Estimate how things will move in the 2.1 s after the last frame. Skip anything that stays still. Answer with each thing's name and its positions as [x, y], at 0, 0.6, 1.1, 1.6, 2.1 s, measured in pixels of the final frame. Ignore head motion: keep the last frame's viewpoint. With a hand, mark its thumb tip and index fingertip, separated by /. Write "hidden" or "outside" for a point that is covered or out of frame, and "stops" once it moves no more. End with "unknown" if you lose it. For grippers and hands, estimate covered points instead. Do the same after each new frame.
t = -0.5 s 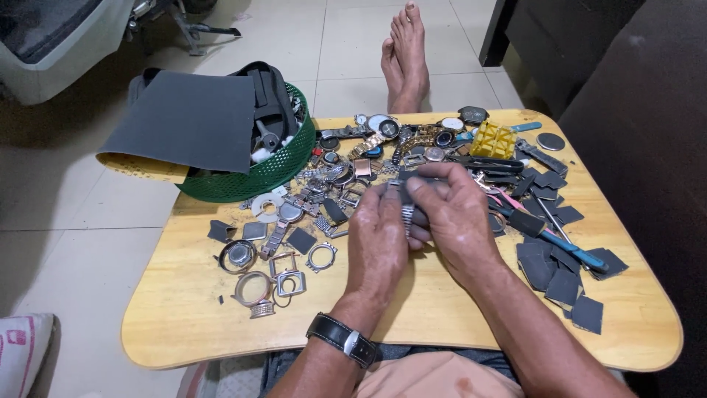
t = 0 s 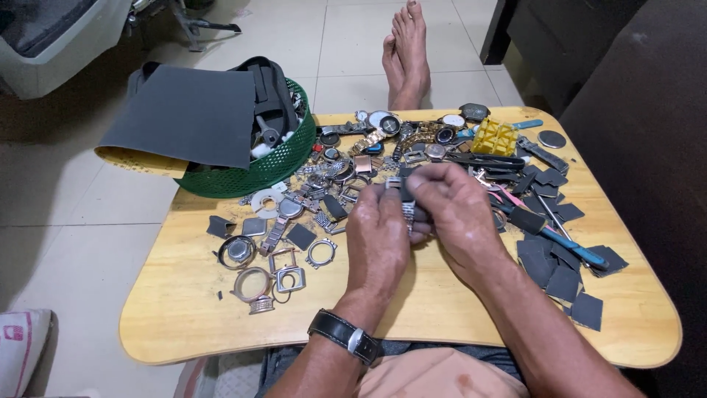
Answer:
silver metal watch with link band: [408, 207] [415, 209] [416, 205] [428, 220] [439, 212]
small dark sandpaper piece: [407, 184] [411, 179] [418, 176] [416, 200] [431, 190]
left hand: [394, 190]/[406, 192] [399, 190]/[413, 195] [399, 194]/[405, 199] [402, 173]/[378, 168] [427, 216]/[418, 213]
right hand: [413, 177]/[417, 170] [420, 175]/[431, 169] [422, 176]/[433, 163] [418, 189]/[413, 181] [432, 177]/[433, 169]

